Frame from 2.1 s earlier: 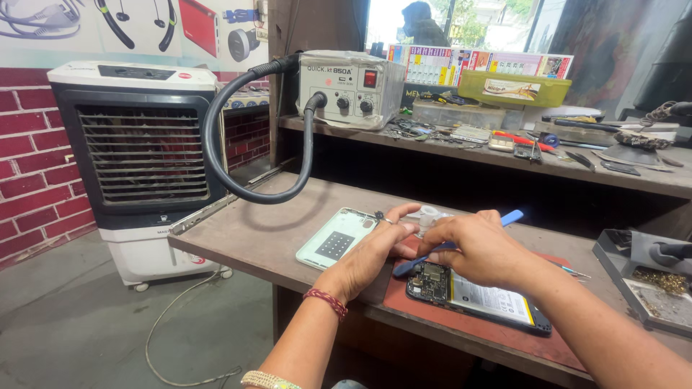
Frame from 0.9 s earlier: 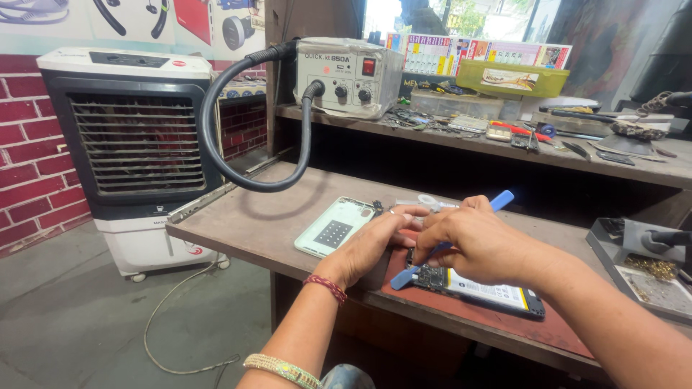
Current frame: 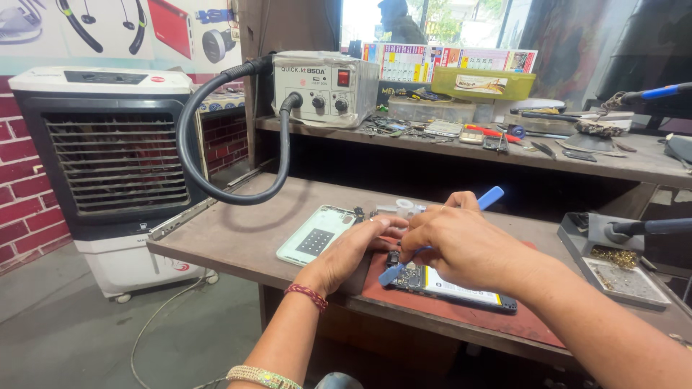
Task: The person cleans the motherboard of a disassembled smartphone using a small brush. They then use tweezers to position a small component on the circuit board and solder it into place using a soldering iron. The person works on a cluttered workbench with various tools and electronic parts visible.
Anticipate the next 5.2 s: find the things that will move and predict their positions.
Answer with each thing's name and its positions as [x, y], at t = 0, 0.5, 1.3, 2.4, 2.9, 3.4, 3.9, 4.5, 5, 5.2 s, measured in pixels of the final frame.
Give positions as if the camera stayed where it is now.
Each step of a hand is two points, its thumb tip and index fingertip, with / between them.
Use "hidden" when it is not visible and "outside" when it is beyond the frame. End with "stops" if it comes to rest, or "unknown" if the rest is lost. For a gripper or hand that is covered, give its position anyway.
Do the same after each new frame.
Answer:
blue cleaning brush: [435, 244] [447, 238] [456, 248] [457, 250] [453, 248] [472, 255] [460, 253] [460, 252] [457, 250] [470, 254]
opened smartphone with exposed battery: [452, 287] [452, 287] [452, 287] [452, 287] [452, 287] [452, 287] [452, 287] [427, 288] [427, 286] [434, 287]
left hand: [387, 219]/[411, 228] [386, 220]/[409, 230] [385, 222]/[407, 233] [385, 223]/[409, 239] [386, 223]/[410, 238] [385, 224]/[408, 237] [384, 223]/[407, 237] [389, 262]/[407, 246] [396, 269]/[409, 246] [398, 272]/[409, 246]
right hand: [418, 267]/[406, 263] [428, 271]/[413, 274] [425, 280]/[419, 276] [433, 278]/[411, 278] [433, 275]/[415, 276] [456, 282]/[429, 280] [441, 280]/[419, 277] [432, 277]/[412, 273] [432, 273]/[411, 274] [450, 280]/[425, 280]

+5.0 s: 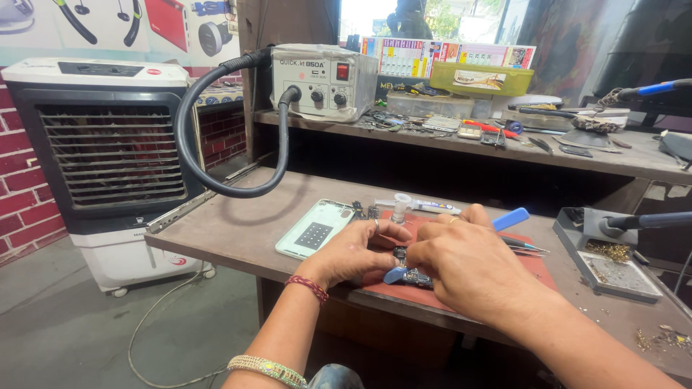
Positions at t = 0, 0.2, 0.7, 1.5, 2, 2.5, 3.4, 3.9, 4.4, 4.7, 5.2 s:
blue cleaning brush: [455, 245] [467, 249] [465, 252] [497, 257] [461, 256] [496, 264] [499, 266] [476, 268] [523, 257] [490, 263] [483, 272]
opened smartphone with exposed battery: [427, 278] [434, 279] [434, 280] [453, 279] [437, 279] [455, 272] stops
left hand: [394, 265]/[407, 242] [396, 267]/[407, 242] [397, 268]/[408, 241] [397, 267]/[408, 241] [399, 268]/[409, 243] [394, 265]/[408, 242] [407, 274]/[414, 246] [404, 271]/[416, 247] [405, 271]/[415, 247] [397, 253]/[407, 242] [401, 264]/[410, 246]
right hand: [430, 268]/[409, 269] [448, 275]/[423, 274] [446, 276]/[417, 272] [459, 280]/[450, 275] [434, 274]/[415, 270] [472, 287]/[458, 275] [477, 286]/[463, 276] [441, 287]/[436, 273] [491, 278]/[477, 267] [451, 275]/[448, 262] [453, 280]/[449, 263]

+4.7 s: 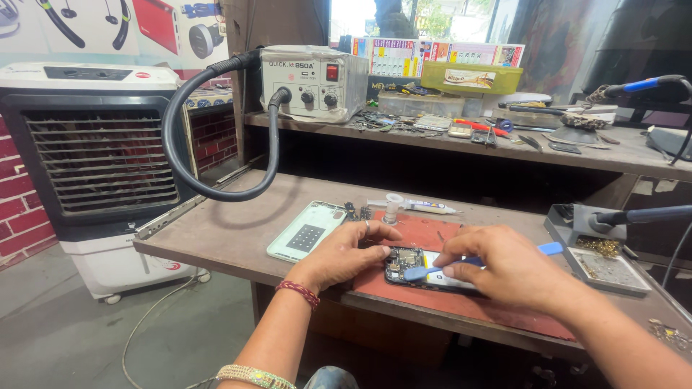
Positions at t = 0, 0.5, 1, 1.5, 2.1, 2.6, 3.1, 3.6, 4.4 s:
blue cleaning brush: [480, 260] [473, 270] [483, 259] [497, 261] [516, 258] [494, 266] [513, 277] [513, 277] [551, 275]
left hand: [387, 253]/[398, 242] [392, 264]/[401, 246] [391, 263]/[403, 247] [395, 270]/[405, 252] [396, 270]/[402, 251] [427, 252]/[433, 235] [426, 263]/[429, 245] [428, 268]/[430, 248] [433, 270]/[431, 248]
right hand: [441, 273]/[438, 260] [444, 279]/[440, 261] [448, 265]/[445, 251] [451, 262]/[447, 249] [471, 254]/[468, 239] [456, 275]/[450, 262] [473, 289]/[467, 276] [476, 287]/[472, 276] [514, 295]/[510, 279]

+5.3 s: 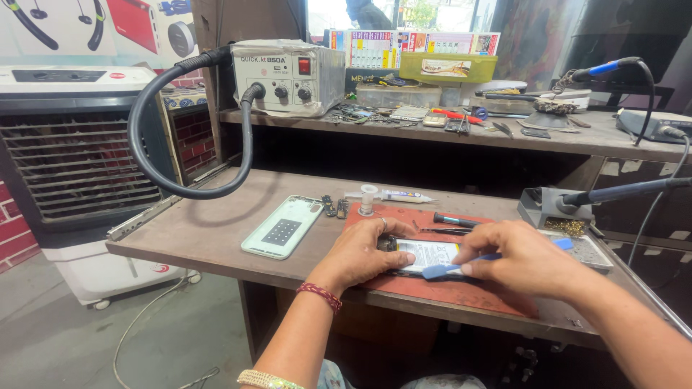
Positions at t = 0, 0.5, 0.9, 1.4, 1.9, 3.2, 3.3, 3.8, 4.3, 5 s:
blue cleaning brush: [496, 257] [496, 255] [490, 257] [502, 259] [462, 256] [529, 256] [517, 259] [534, 256] [521, 253] [515, 250]
left hand: [410, 261]/[411, 236] [409, 260]/[409, 235] [409, 262]/[410, 237] [410, 262]/[410, 237] [411, 263]/[410, 239] [420, 271]/[415, 238] [421, 275]/[415, 239] [420, 272]/[414, 239] [420, 273]/[414, 238] [406, 258]/[412, 236]
right hand: [462, 270]/[457, 260] [461, 271]/[455, 257] [456, 271]/[452, 259] [469, 277]/[461, 262] [432, 271]/[428, 260] [490, 278]/[489, 260] [482, 277]/[474, 262] [503, 279]/[499, 262] [492, 276]/[492, 262] [478, 260]/[480, 260]

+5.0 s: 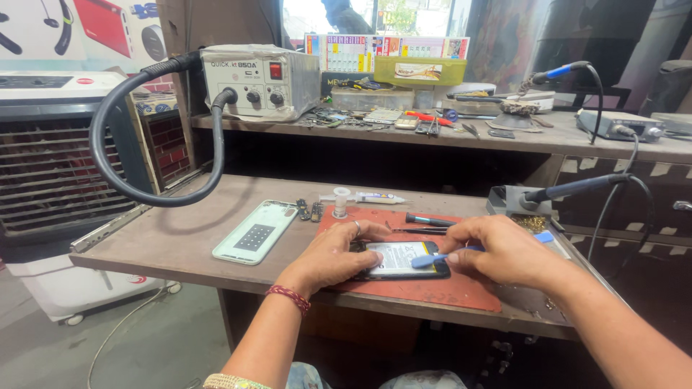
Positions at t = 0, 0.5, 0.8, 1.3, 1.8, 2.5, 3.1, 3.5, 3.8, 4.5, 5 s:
blue cleaning brush: [480, 249] [471, 241] [442, 245] [421, 239] [421, 245] [415, 239] [429, 220] [422, 219] [426, 203] [390, 211] [411, 212]
left hand: [376, 259]/[383, 238] [359, 249]/[380, 228] [354, 244]/[378, 225] [353, 241]/[377, 226] [352, 242]/[376, 227] [352, 240]/[377, 228] [341, 218]/[356, 202] [331, 211]/[341, 201] [339, 216]/[348, 208] [340, 217]/[352, 212] [334, 216]/[342, 203]
right hand: [446, 260]/[448, 260] [438, 247]/[440, 244] [412, 250]/[412, 246] [395, 248]/[397, 245] [393, 255]/[392, 252] [392, 249]/[384, 240] [407, 226]/[400, 216] [405, 223]/[394, 216] [408, 210]/[398, 200] [394, 215]/[388, 209] [357, 223]/[345, 212]

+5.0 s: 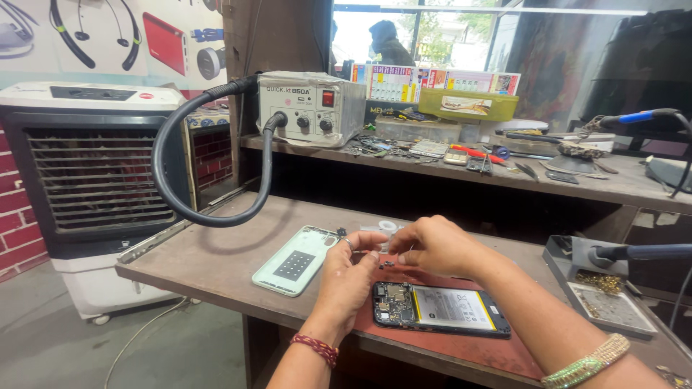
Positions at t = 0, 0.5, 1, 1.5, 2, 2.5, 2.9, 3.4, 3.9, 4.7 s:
blue cleaning brush: [463, 256] [495, 261] stops
tiny black phone component: [387, 264] [392, 264] [396, 265] [401, 265] [399, 261] [379, 265] [379, 265] [379, 265] hidden hidden
left hand: [378, 252]/[387, 240] [378, 252]/[385, 243] [390, 257]/[391, 247] [395, 262]/[396, 257] [392, 259]/[398, 254] [370, 261]/[375, 255] [369, 260]/[376, 257] [357, 269]/[370, 252] [363, 271]/[373, 255] [355, 261]/[371, 247]
right hand: [401, 262]/[388, 248] [395, 263]/[391, 259] [397, 263]/[396, 255] [408, 269]/[397, 259] [408, 269]/[401, 262] [414, 279]/[408, 277] [390, 264]/[379, 256] [391, 277]/[385, 270] [391, 277]/[381, 269] [387, 269]/[378, 259]

